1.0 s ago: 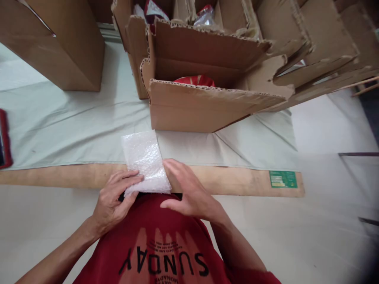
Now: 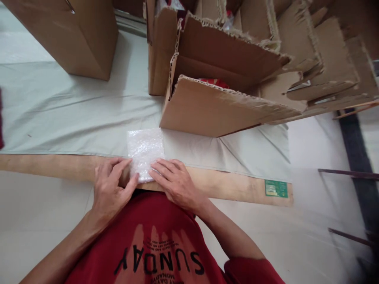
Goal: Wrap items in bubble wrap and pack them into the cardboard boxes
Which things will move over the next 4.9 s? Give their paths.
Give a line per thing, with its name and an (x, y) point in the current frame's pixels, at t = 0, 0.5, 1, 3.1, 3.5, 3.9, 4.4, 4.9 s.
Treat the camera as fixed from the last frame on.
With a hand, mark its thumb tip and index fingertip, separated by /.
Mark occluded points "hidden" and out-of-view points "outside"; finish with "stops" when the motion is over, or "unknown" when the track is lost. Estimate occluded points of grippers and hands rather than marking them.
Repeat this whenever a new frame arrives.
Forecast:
bubble wrap sheet: (146, 155) (146, 150) (139, 158) hidden (239, 108) (239, 108) (275, 115) outside
cardboard box with red snack bags: (220, 87) (220, 87) (220, 87) (220, 87) (220, 87) (223, 103) outside outside
left hand: (135, 174)/(134, 165) (138, 155)/(140, 146) (135, 172)/(133, 161) unknown
right hand: (162, 181)/(148, 176) (156, 162)/(151, 153) (152, 165)/(146, 158) (243, 98)/(239, 103) (356, 97)/(345, 97) (251, 129)/(246, 127) outside/(370, 134) outside/(378, 142)

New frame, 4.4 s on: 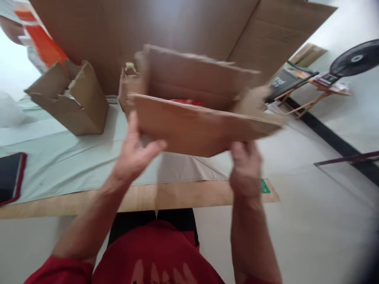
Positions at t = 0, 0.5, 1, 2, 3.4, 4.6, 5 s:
bubble wrap sheet: (199, 133) (217, 133) (113, 130) (110, 88) stops
cardboard box with red snack bags: (198, 110) (201, 128) (83, 157) (106, 101) (104, 92) stops
cardboard box with tissue packs: (71, 99) (71, 99) (71, 99) (71, 99) (76, 147) (145, 126) (146, 125)
left hand: (167, 148)/(150, 118) (154, 166)/(135, 133) (101, 194)/(69, 182) (130, 136)/(113, 119) unknown
right hand: (228, 145)/(222, 134) (225, 155)/(222, 137) (121, 135)/(128, 122) (136, 138)/(133, 136) (131, 143)/(127, 140) (172, 142)/(172, 141) (172, 144)/(170, 144)

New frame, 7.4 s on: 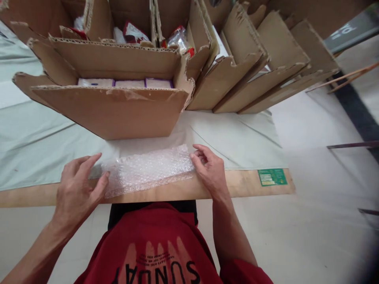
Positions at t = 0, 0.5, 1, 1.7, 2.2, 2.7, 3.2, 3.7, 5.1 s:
bubble wrap sheet: (148, 170) (150, 172) (144, 170) (144, 174) (141, 159) (148, 159) (150, 157) (151, 159) (178, 173)
left hand: (105, 171)/(102, 154) (120, 176)/(122, 172) (152, 178)/(154, 158) (115, 165)/(119, 156) (99, 169)/(99, 173) (137, 174)/(142, 157) (143, 178)/(146, 160) (125, 180)/(132, 172) (157, 190)/(159, 184)
right hand: (190, 154)/(188, 147) (185, 162)/(181, 149) (151, 173)/(148, 153) (173, 157)/(169, 149) (193, 153)/(185, 158) (160, 168)/(154, 154) (194, 169)/(185, 161) (188, 172)/(180, 173) (173, 211)/(166, 194)

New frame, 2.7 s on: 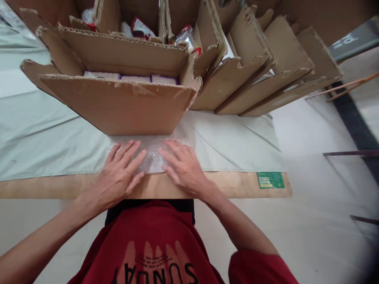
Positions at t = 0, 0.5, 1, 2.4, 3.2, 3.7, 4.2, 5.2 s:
bubble wrap sheet: (152, 155) (153, 154) (154, 155) (178, 169) (184, 155) (189, 161) (189, 163) (181, 181)
left hand: (139, 170)/(145, 153) (145, 175)/(148, 157) (127, 175)/(135, 168) (159, 186)/(161, 181) (164, 168)/(166, 156) (172, 166)/(176, 158) (175, 169)/(181, 162) (178, 183)/(183, 182)
right hand: (163, 165)/(158, 150) (197, 167)/(188, 160) (191, 170)/(182, 170) (174, 209)/(168, 191) (179, 191)/(174, 181) (193, 173)/(189, 166) (190, 174)/(185, 167) (182, 186)/(178, 169)

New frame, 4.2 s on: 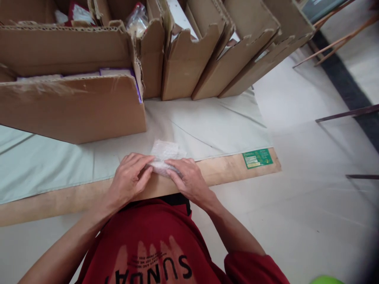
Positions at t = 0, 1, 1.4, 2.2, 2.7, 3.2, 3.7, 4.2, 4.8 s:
bubble wrap sheet: (165, 158) (154, 178) (142, 176) (135, 155) (128, 152) (122, 173) (135, 186) (138, 169) (139, 167)
left hand: (150, 167)/(155, 159) (150, 182)/(158, 178) (141, 183)/(148, 176) (128, 164)/(124, 154) (119, 153)/(108, 133) (56, 175)/(75, 142) (95, 171)/(96, 150) (98, 166)/(92, 145) (127, 179)/(130, 161)
right hand: (168, 168)/(163, 163) (153, 184)/(147, 167) (150, 170)/(147, 169) (172, 149)/(171, 135) (138, 149)/(144, 139) (138, 167)/(134, 158) (143, 176)/(135, 167) (169, 149)/(166, 141) (149, 173)/(147, 151)

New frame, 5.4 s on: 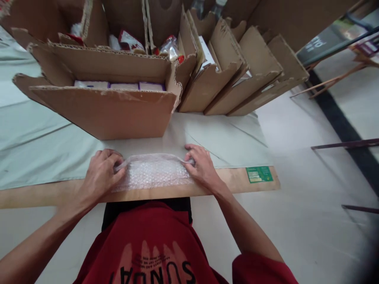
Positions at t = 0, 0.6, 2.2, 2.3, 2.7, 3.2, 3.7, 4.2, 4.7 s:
cardboard box with tissue packs: (111, 95) (111, 95) (111, 95) (111, 95) (133, 111) hidden (196, 53) outside outside
bubble wrap sheet: (154, 170) (117, 141) (112, 78) (112, 78) (130, 101) (211, 27) (184, 56) outside outside
left hand: (124, 166)/(120, 167) (1, 111)/(25, 113) unknown
right hand: (185, 162)/(184, 161) (216, 114)/(210, 121) (189, 68)/(180, 66) (179, 105)/(179, 87) (163, 132)/(169, 116) (208, 124)/(217, 118) (212, 130)/(223, 117) (25, 113)/(19, 68) (80, 127)/(71, 121)

